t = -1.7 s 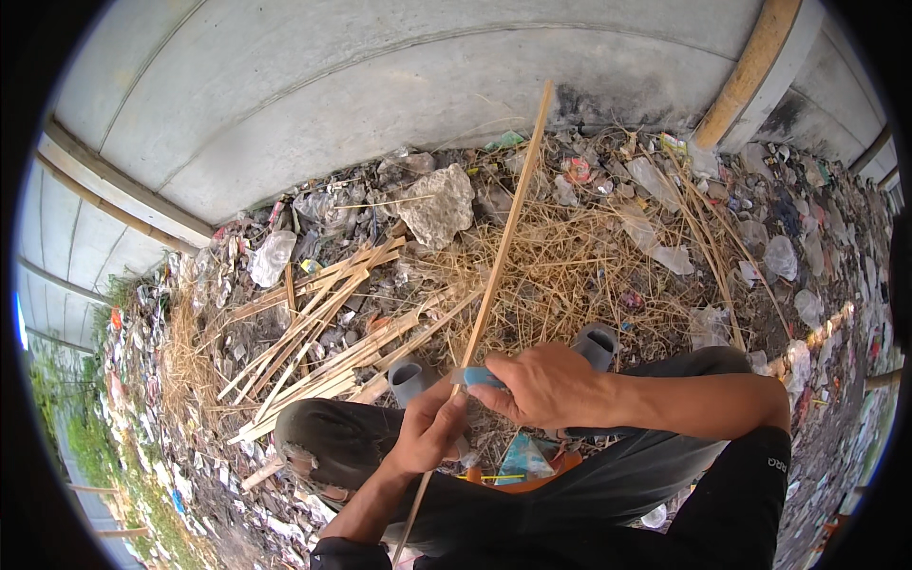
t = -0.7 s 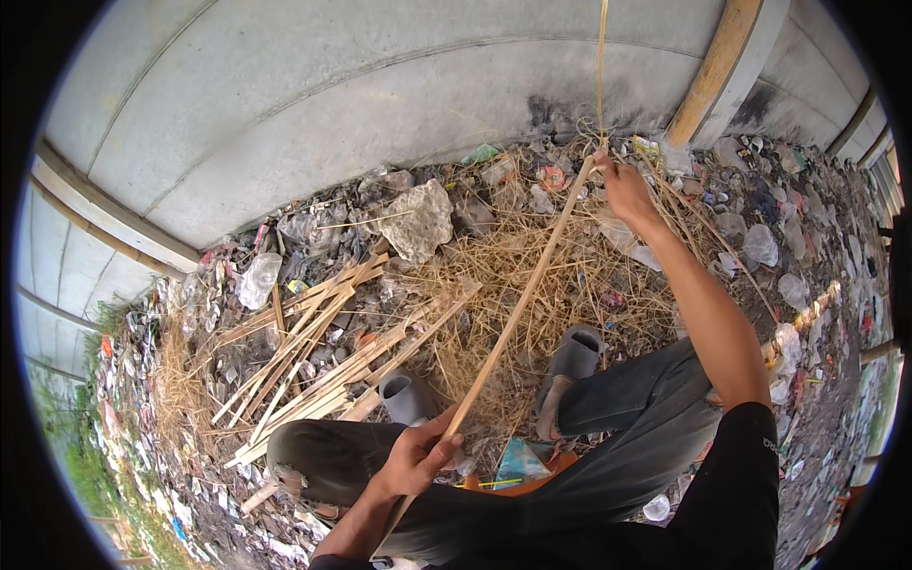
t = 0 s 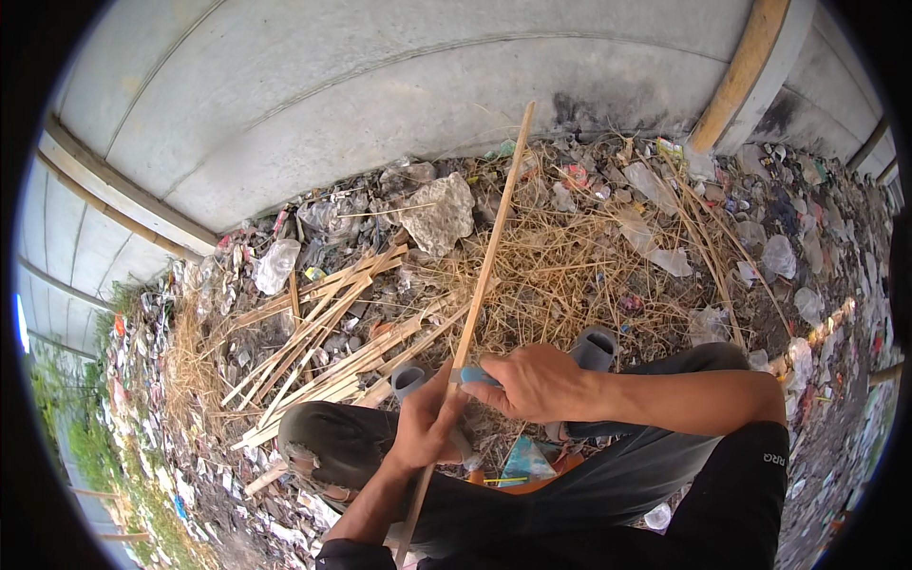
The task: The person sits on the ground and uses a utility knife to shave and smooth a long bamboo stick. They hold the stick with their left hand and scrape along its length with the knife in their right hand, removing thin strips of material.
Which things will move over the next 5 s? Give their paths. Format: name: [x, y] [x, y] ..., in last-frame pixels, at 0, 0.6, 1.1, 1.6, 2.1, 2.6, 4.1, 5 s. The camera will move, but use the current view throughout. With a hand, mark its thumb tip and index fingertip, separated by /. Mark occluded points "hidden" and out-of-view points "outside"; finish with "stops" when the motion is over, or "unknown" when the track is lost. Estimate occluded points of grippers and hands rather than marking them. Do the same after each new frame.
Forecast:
long bamboo stick: [467, 331] [464, 328] [515, 318] [603, 387] [530, 441] [526, 442] [565, 411] [562, 401]
blue utility knife: [482, 378] [481, 355] [612, 312] [777, 234] [708, 386] [661, 351] [639, 366] [570, 418]
left hand: [461, 396]/[457, 364] [458, 402]/[445, 367] [457, 437]/[470, 407] [437, 507]/[456, 473] [417, 512]/[398, 514] [430, 511]/[411, 514] [501, 483]/[480, 492] [499, 480]/[481, 490]
right hand: [474, 373]/[506, 365] [472, 355]/[500, 351] [678, 133]/[665, 162] [784, 173]/[764, 197] [718, 364]/[698, 368] [661, 351]/[657, 359] [628, 379]/[622, 388] [560, 427]/[571, 434]

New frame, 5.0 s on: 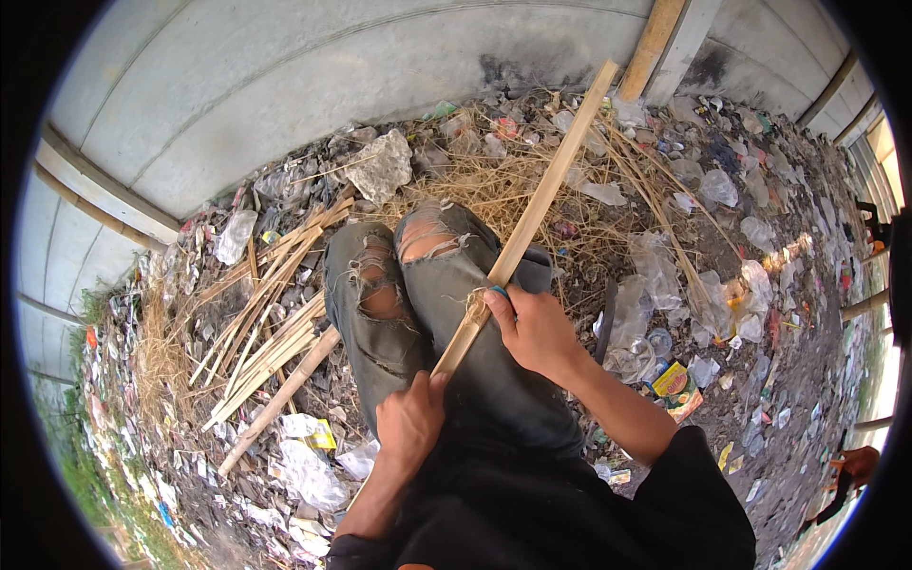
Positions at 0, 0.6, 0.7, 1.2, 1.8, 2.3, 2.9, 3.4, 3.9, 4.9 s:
blue utility knife: [500, 294] [505, 298] [506, 294] [569, 255] [539, 237] [530, 271] [518, 314] [555, 295] [543, 275] [524, 301]
left hand: [442, 374]/[427, 391] [441, 382]/[429, 391] [436, 381]/[426, 391] [447, 387]/[423, 375] [442, 388]/[416, 362] [455, 377]/[430, 349] [462, 379]/[437, 352] [470, 367]/[443, 341] [473, 364]/[447, 338] [462, 366]/[448, 351]
right hand: [489, 298]/[507, 316] [478, 312]/[502, 310] [482, 305]/[502, 308] [570, 249]/[571, 260] [537, 238]/[541, 258] [501, 290]/[507, 307] [505, 292]/[523, 327] [538, 267]/[546, 298] [506, 287]/[518, 278] [523, 303]/[539, 304]

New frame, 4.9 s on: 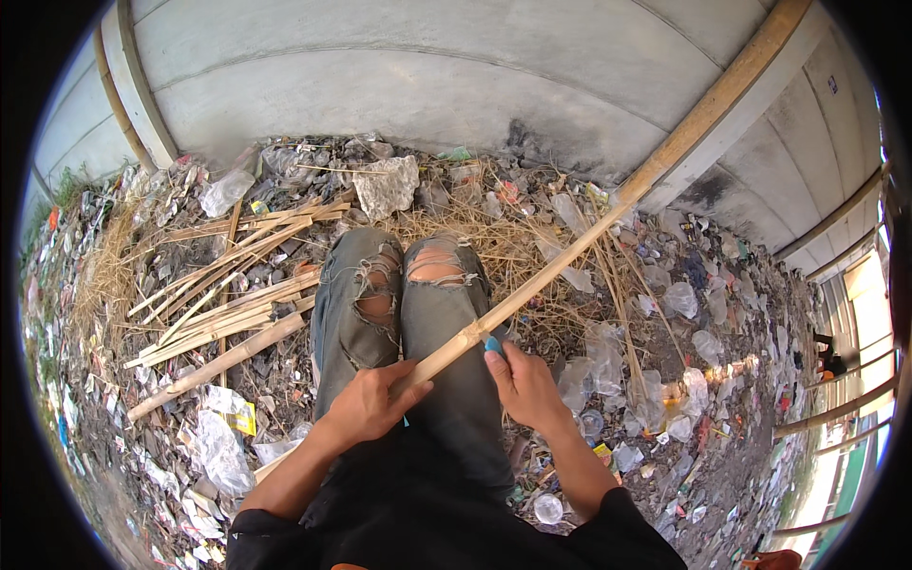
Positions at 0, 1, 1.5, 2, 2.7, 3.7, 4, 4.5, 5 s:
long bamboo stick: [482, 328] [453, 352] [454, 351] [458, 353] [465, 350] [445, 360] [437, 359] [424, 373] [425, 367]
blue utility knife: [494, 348] [578, 306] [547, 317] [480, 369] [513, 340] [517, 338] [477, 368] hidden hidden
left hand: [428, 388]/[413, 372] [365, 424]/[354, 387] [365, 427]/[356, 387] [362, 427]/[356, 389] [372, 425]/[368, 388] [333, 444]/[330, 407] [313, 440]/[311, 406] [271, 452]/[266, 420] [278, 446]/[275, 419]
right hand: [495, 348]/[505, 355] [565, 310]/[568, 325] [528, 321]/[536, 328] [485, 358]/[498, 361] [508, 340]/[520, 347] [514, 334]/[525, 342] [487, 353]/[503, 355] [651, 286]/[636, 310] [560, 355]/[580, 370]

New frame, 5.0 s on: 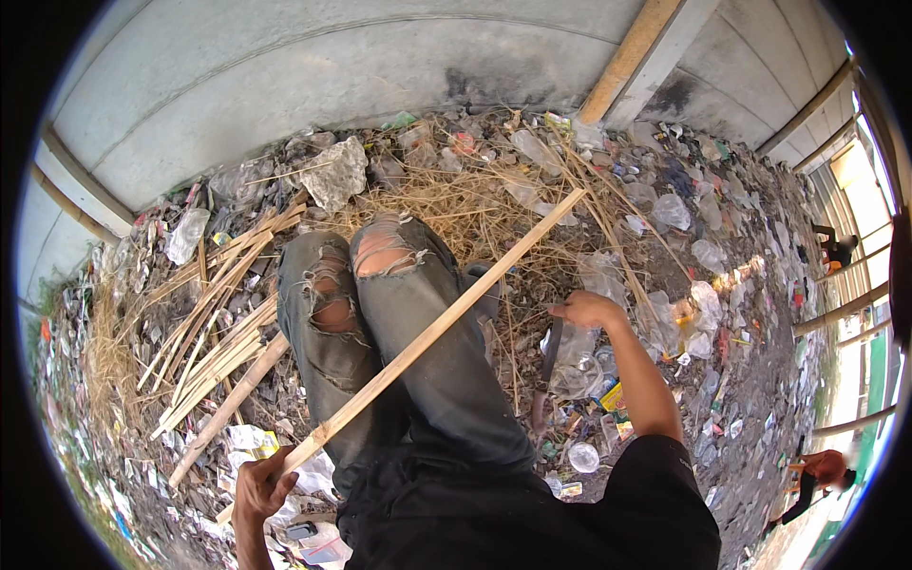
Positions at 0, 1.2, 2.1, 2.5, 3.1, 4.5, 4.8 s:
blue utility knife: hidden [534, 260] [500, 279] [545, 251] [604, 214] [472, 301] [469, 326]
left hand: [297, 475]/[286, 449] [314, 461]/[302, 431] [312, 458]/[301, 432] [290, 470]/[279, 452] [290, 468]/[276, 445] [302, 462]/[291, 437] [345, 438]/[327, 414]
right hand: [552, 301]/[577, 311] [508, 268]/[521, 285] [499, 277]/[515, 287] [651, 193]/[641, 222] [581, 208]/[581, 224] [473, 302]/[480, 314] [474, 318]/[484, 332]

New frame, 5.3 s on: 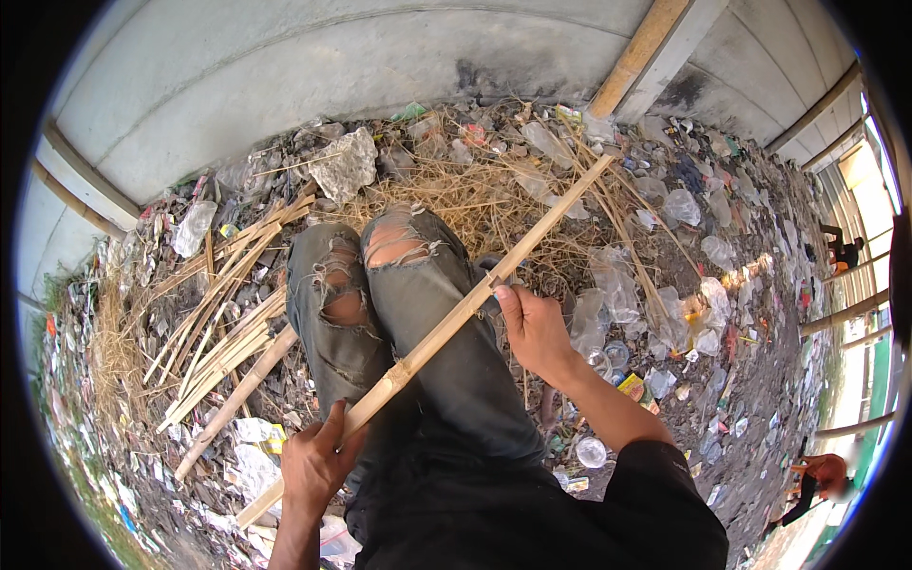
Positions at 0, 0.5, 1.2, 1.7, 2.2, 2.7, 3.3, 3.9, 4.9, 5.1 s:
long bamboo stick: [435, 342] [446, 328] [451, 325] [463, 319] stops
blue utility knife: [499, 289] [478, 311] [498, 293] [480, 328] [489, 333] [483, 334] [504, 318] [592, 284] [496, 313] [517, 278]
left hand: [358, 434]/[338, 405] [393, 410]/[368, 378] [410, 398]/[383, 366] [418, 395]/[392, 367] [422, 393]/[396, 364] [427, 391]/[401, 364] [424, 388]/[400, 353] [426, 385]/[403, 353] stops
right hand: [506, 283]/[505, 290] [494, 295]/[503, 307] [505, 281]/[502, 284] [480, 316]/[484, 324] [484, 317]/[488, 342] [480, 319]/[494, 351] [474, 331]/[493, 340] [574, 275]/[566, 281] [500, 308]/[509, 323] [514, 284]/[517, 299]

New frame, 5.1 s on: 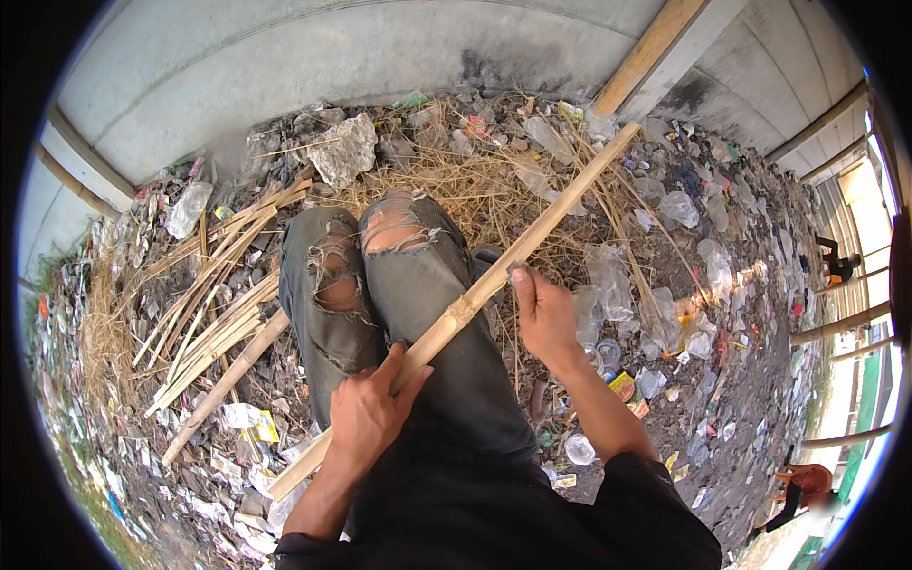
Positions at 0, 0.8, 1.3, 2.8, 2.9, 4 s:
long bamboo stick: [462, 311] [463, 316] [469, 312] [435, 330] [433, 331] [420, 345]
blue utility knife: [516, 271] [510, 307] [501, 312] [609, 228] [611, 227] [603, 225]
left hand: [425, 376]/[396, 348] [423, 377]/[396, 345] [426, 378]/[402, 349] [339, 430]/[320, 391] [330, 435]/[312, 397] [306, 450]/[289, 418]
right hand: [513, 276]/[515, 292] [485, 318]/[502, 323] [469, 326]/[479, 329] [606, 191]/[604, 217] [612, 188]/[610, 214] [581, 235]/[585, 255]

